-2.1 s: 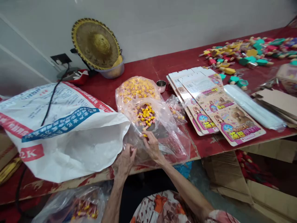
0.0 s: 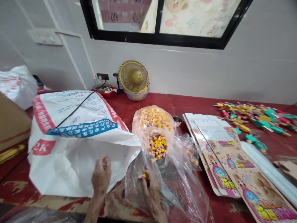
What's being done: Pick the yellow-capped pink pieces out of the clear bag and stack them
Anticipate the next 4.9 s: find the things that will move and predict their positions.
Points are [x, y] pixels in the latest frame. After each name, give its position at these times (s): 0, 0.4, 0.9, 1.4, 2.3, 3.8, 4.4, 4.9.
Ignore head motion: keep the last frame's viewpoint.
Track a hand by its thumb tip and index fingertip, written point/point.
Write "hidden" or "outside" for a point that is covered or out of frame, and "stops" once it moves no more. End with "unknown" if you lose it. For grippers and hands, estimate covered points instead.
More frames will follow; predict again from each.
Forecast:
yellow-capped pink piece: [144, 176] [147, 175] [141, 179] [146, 174] [138, 186] hidden hidden hidden
bunch of yellow-capped pink and brown sticks: hidden hidden [109, 178] [126, 199] [130, 201] [141, 185] hidden hidden
yellow-capped pink piece: hidden hidden hidden hidden hidden [163, 166] [166, 171] [150, 179]
left hand: [108, 159]/[107, 158] [100, 155]/[100, 150] [112, 166]/[109, 164] [133, 183]/[135, 177] [134, 183]/[133, 183] [139, 177]/[139, 178] [138, 178]/[139, 180] [137, 180]/[139, 183]
right hand: [144, 176]/[141, 176] [147, 176]/[144, 173] [142, 177]/[138, 177] [146, 173]/[144, 173] [144, 183]/[137, 182] [162, 167]/[159, 164] [166, 171]/[168, 177] [149, 180]/[149, 185]

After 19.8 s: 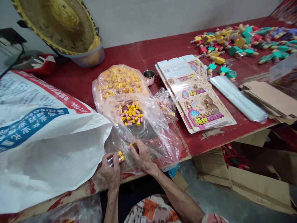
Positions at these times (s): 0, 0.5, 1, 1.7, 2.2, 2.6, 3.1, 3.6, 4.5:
left hand: [114, 152]/[113, 155] [115, 152]/[113, 155] [115, 152]/[113, 155] [114, 153]/[113, 155] [115, 152]/[113, 155] [115, 152]/[113, 155] [115, 152]/[114, 155] [115, 153]/[115, 155] [110, 157]/[111, 157]

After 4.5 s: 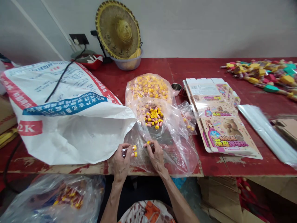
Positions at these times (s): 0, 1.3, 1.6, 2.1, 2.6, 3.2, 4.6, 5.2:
bunch of yellow-capped pink and brown sticks: [131, 151] [130, 154] [131, 154] [132, 155] [131, 155] [132, 155] [132, 156] [137, 156]
left hand: [130, 146]/[129, 147] [129, 149]/[129, 149] [131, 149]/[132, 149] [130, 149]/[132, 149] [129, 149]/[130, 150] [131, 149]/[131, 149] [131, 151]/[130, 151] [136, 152]/[137, 152]

